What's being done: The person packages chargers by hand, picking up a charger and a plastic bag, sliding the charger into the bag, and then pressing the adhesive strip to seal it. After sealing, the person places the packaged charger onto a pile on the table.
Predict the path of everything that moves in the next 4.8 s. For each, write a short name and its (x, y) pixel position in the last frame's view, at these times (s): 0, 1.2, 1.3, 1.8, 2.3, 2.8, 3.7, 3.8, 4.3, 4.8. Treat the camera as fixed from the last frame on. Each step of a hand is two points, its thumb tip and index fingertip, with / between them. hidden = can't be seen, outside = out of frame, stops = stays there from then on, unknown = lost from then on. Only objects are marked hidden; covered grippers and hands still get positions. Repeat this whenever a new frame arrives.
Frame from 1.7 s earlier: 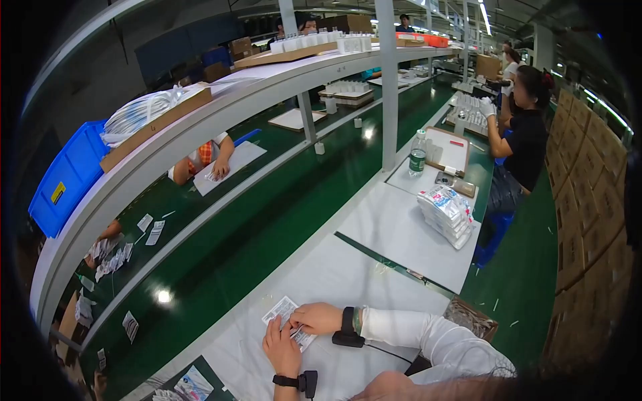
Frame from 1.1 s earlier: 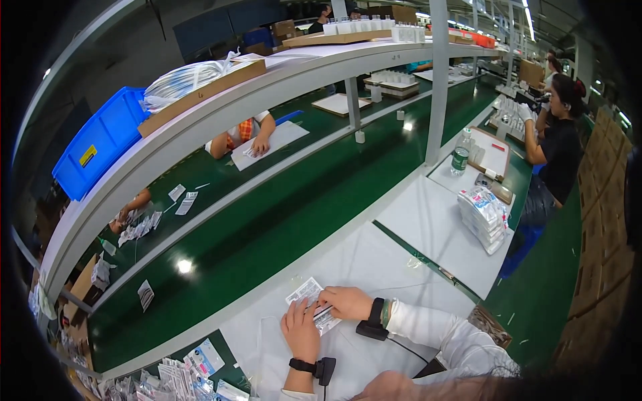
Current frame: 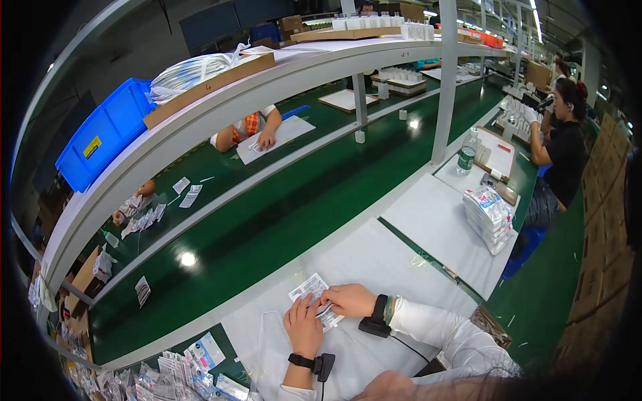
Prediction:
left hand: (316, 320)/(318, 301) (338, 302)/(346, 286) (342, 301)/(351, 284) (326, 312)/(329, 292) (309, 317)/(312, 300) stops

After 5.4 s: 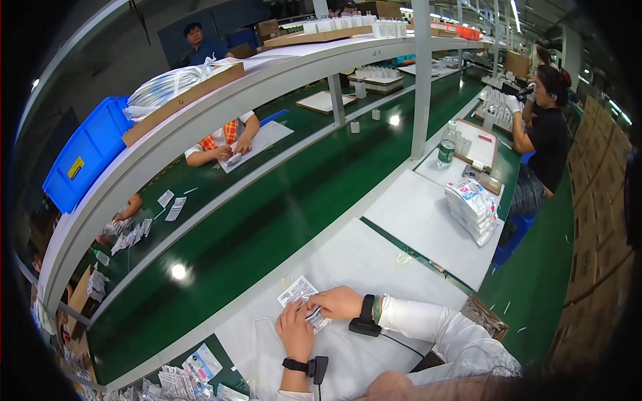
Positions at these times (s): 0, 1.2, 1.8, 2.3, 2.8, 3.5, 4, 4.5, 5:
printed plastic bag: (305, 304) (304, 305) (305, 304) (305, 304) (305, 304) (310, 301) (313, 300) (308, 309) (315, 322)
white charger: (354, 127) (354, 127) (354, 127) (354, 127) (354, 127) (354, 127) (354, 127) (354, 127) (328, 145)

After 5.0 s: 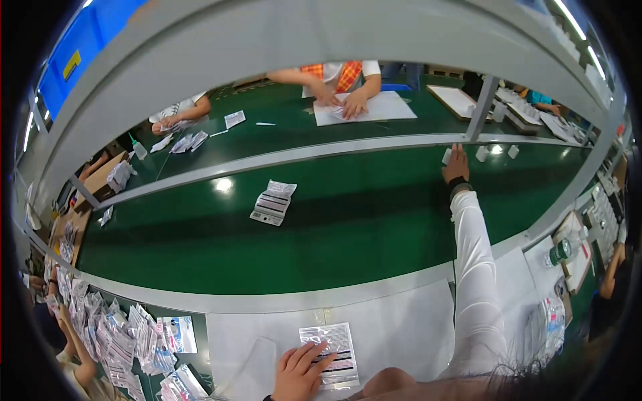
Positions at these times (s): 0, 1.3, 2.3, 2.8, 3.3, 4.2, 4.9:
printed plastic bag: (329, 356) (337, 340) (336, 337) (339, 341) (339, 340) (338, 346) (339, 336)
white charger: (447, 156) outside hidden hidden hidden hidden hidden
left hand: (321, 365)/(334, 349) (328, 352)/(339, 340) (338, 351)/(347, 337) (325, 335)/(331, 330) (324, 353)/(326, 340) (314, 373)/(323, 356) (317, 374)/(322, 355)
right hand: (444, 166)/(449, 146) (362, 362)/(356, 349) (346, 348)/(355, 333) (352, 348)/(350, 340) (356, 355)/(351, 344) (365, 351)/(361, 342) (326, 367)/(329, 363)

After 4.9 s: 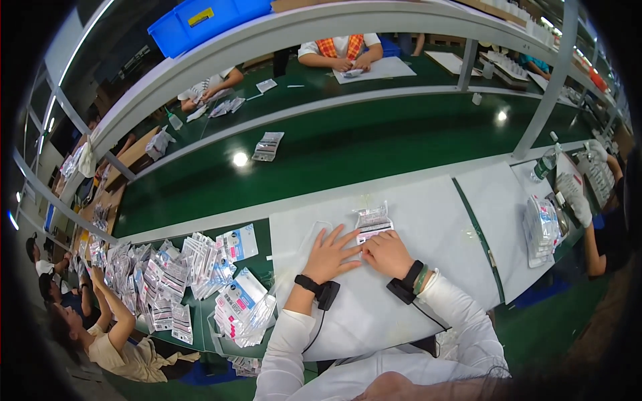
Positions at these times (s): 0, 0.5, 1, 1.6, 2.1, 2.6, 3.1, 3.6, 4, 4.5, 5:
printed plastic bag: (374, 225) (366, 230) (369, 230) (363, 229) (371, 234) (374, 233) (374, 232) (374, 231) (374, 229) (372, 226) (366, 161)
left hand: (358, 264)/(361, 246) (346, 259)/(355, 241) (346, 259)/(356, 240) (344, 259)/(347, 231) (354, 264)/(355, 237) (359, 261)/(359, 235) (357, 247)/(359, 233) (349, 244)/(353, 235) (344, 243)/(350, 234) (344, 244)/(350, 237) (347, 238)/(354, 232)
right hand: (365, 255)/(367, 251) (518, 293)/(518, 295) (430, 341)/(435, 337) (518, 319)/(516, 317) (416, 241)/(404, 231) (405, 240)/(386, 228) (392, 243)/(388, 226) (410, 232)/(398, 227) (409, 230)/(401, 227) (390, 229)/(392, 227) (376, 173)/(370, 169)

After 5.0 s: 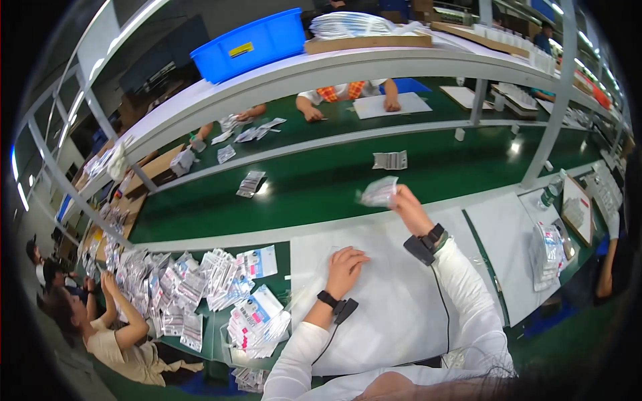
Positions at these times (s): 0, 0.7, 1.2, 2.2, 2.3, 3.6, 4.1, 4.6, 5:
printed plastic bag: (379, 192) (336, 179) stops
printed plastic bag: (257, 314) (263, 314) (267, 308) (383, 269) (387, 271) (388, 276) (385, 277) (403, 257) (398, 254)
left hand: (359, 265)/(366, 259) (276, 311)/(269, 296) (269, 287)/(269, 284) (373, 252)/(374, 242) (378, 255)/(379, 243) (373, 309)/(384, 298) (379, 280)/(389, 272) (392, 264)/(406, 251) (385, 266)/(399, 252)
right hand: (388, 204)/(382, 200) (393, 253)/(389, 251) (388, 255)/(385, 254) (391, 253)/(390, 237) (393, 253)/(391, 237) (401, 304)/(376, 264) (394, 301)/(374, 256) (424, 234)/(422, 222) (425, 235)/(423, 227)

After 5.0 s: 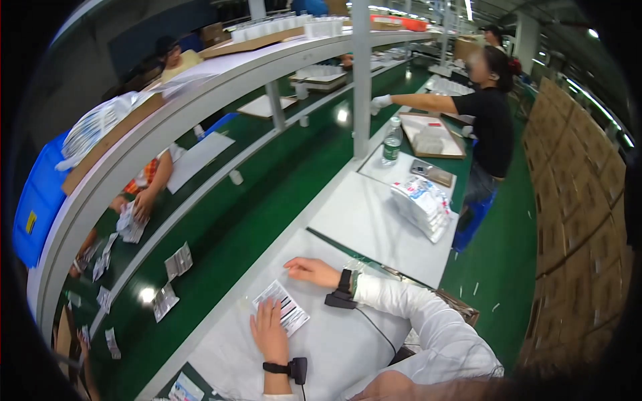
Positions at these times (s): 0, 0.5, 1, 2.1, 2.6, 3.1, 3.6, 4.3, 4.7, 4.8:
printed plastic bag: (281, 308) (285, 311) (287, 313) (299, 310) (294, 307) (282, 302) (275, 305) (280, 307) stops
white charger: (236, 176) (236, 176) (236, 176) (223, 190) (209, 257) (288, 353) (283, 340) hidden hidden hidden
left hand: (278, 325)/(280, 305) (281, 328)/(285, 308) (284, 329)/(286, 308) (299, 326)/(297, 305) (294, 322)/(294, 302) (286, 315)/(287, 305) (289, 313)/(287, 301) (285, 314)/(282, 303) (272, 303)/(269, 296) (269, 304)/(266, 299)
right hand: (291, 275)/(285, 267) (291, 273)/(283, 271) (293, 274)/(288, 273) (231, 189)/(221, 174) (252, 251)/(238, 236) (313, 328)/(297, 317) (302, 319)/(296, 301) (302, 304)/(294, 296) (301, 311)/(292, 302) (300, 312)/(290, 304)

